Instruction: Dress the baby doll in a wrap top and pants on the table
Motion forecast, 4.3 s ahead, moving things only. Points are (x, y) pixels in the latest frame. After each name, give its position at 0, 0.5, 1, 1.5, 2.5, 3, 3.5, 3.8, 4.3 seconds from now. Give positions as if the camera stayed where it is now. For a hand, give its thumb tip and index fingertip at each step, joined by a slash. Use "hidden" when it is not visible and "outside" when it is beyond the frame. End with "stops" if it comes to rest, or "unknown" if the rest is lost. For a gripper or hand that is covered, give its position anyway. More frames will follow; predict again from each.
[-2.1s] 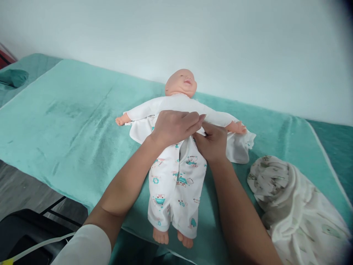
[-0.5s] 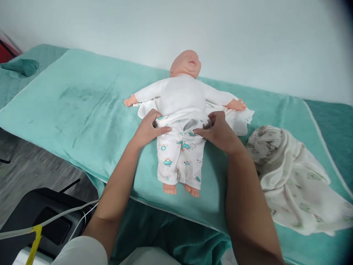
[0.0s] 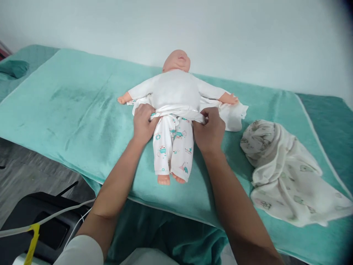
white pants with teal print: (174, 140) (173, 142) (173, 143) (171, 147) (173, 143) (169, 159) (163, 203) (176, 222) (157, 210)
left hand: (160, 112)/(154, 117) (165, 120)/(156, 115) (155, 129)/(149, 130) (162, 148)/(151, 146) (169, 167)/(164, 142) (154, 171)/(158, 149) outside unknown
right hand: (196, 120)/(199, 117) (186, 130)/(194, 130) (191, 135)/(198, 138) (183, 149)/(195, 152) (170, 166)/(187, 142) (185, 180)/(189, 164) outside/(243, 252) unknown

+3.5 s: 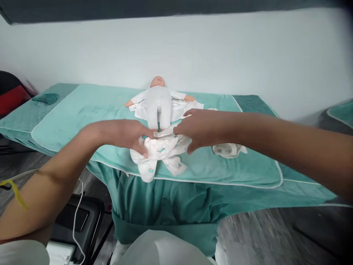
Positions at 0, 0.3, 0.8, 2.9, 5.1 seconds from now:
baby doll: (159, 102) (159, 102) (159, 102) (117, 93) (118, 95)
white pants with teal print: (160, 152) (163, 137) (155, 135) (141, 137) (92, 172)
white baby top: (181, 108) (181, 108) (181, 108) (181, 108) (102, 171)
left hand: (146, 155)/(147, 148) (155, 122)/(151, 116) (136, 110)/(121, 112) (111, 99)/(115, 105) (89, 178)/(78, 176)
right hand: (187, 149)/(185, 138) (166, 124)/(173, 113) (165, 83)/(165, 87) (124, 84)/(128, 80) (157, 133)/(155, 135)

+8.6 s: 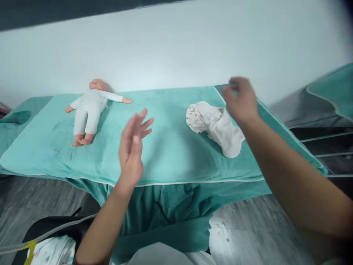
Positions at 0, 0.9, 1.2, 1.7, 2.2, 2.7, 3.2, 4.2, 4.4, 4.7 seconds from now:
cream wrap top with green print: (223, 131) (264, 52) hidden (150, 134) (144, 136) (143, 138) (145, 138) (152, 136) stops
cream pants with green print: (195, 118) (195, 118) (195, 118) (195, 118) (198, 144) (214, 143) stops
left hand: (139, 139)/(137, 117) (175, 150)/(176, 139) (173, 138)/(168, 126) (131, 126)/(130, 124) (126, 130)/(130, 126) (132, 123)/(135, 119) (110, 109)/(116, 104) (125, 125)/(129, 119) (144, 133)/(144, 130) (140, 124)/(136, 118)
right hand: (222, 97)/(227, 92) outside outside (159, 127)/(152, 111) (189, 142)/(187, 137) (178, 139)/(174, 121) (140, 112)/(144, 110) (167, 115)/(165, 112) (149, 131)/(151, 124) (152, 123)/(157, 114)

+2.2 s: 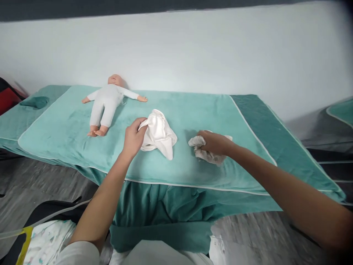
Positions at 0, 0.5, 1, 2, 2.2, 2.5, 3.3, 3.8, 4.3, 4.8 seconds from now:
cream wrap top with green print: (158, 134) (160, 136) (164, 136) (165, 135) (163, 137) (163, 135) (164, 126) (163, 125) (167, 126) (167, 126)
cream pants with green print: (210, 149) (230, 151) stops
left hand: (146, 125)/(149, 122) (155, 119)/(158, 115) (140, 103)/(147, 99) (141, 121)/(145, 116) (157, 131)/(157, 128) (153, 122)/(150, 116) (157, 123)/(153, 117) (170, 144)/(170, 138) (175, 144)/(174, 143) (140, 128)/(140, 125)
right hand: (202, 146)/(200, 141) (196, 141)/(192, 123) (169, 109)/(172, 108) (184, 117)/(181, 113) (162, 130)/(164, 123) (165, 123)/(171, 115) (174, 126)/(168, 118) (196, 127)/(199, 121) (215, 124)/(211, 117) (212, 123)/(207, 119)

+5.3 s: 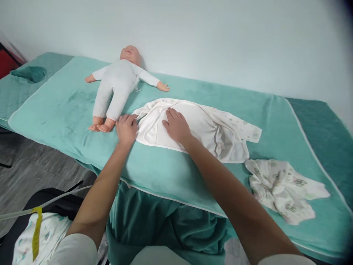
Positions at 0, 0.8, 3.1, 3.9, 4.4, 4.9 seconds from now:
left hand: (133, 120)/(137, 116) (137, 120)/(139, 108) (136, 116)/(133, 107) (133, 116)/(129, 106) (145, 117)/(146, 108) (143, 116)/(145, 111)
right hand: (164, 121)/(165, 113) (164, 112)/(169, 105) (188, 118)/(196, 110) (188, 118)/(195, 111) (187, 119)/(189, 111) (188, 119)/(190, 111)

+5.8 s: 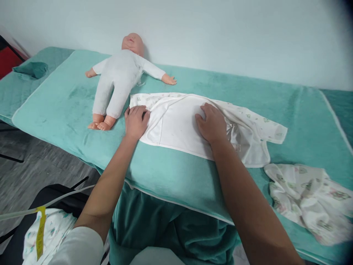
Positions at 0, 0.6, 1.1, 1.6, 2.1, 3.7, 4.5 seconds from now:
cream wrap top with green print: (199, 127) (201, 127) (201, 126) (200, 125) (201, 126) (197, 127) (192, 131)
left hand: (148, 112)/(149, 113) (146, 110)/(145, 114) (146, 111)/(143, 114) (145, 112)/(144, 112) (142, 112)/(142, 110) (140, 113)/(142, 110) (118, 120)/(119, 107)
right hand: (198, 115)/(199, 106) (176, 111)/(171, 107) (171, 101)/(171, 97) (170, 100)/(168, 99) (165, 101)/(162, 99) (240, 109)/(243, 117) (178, 84)/(183, 78)

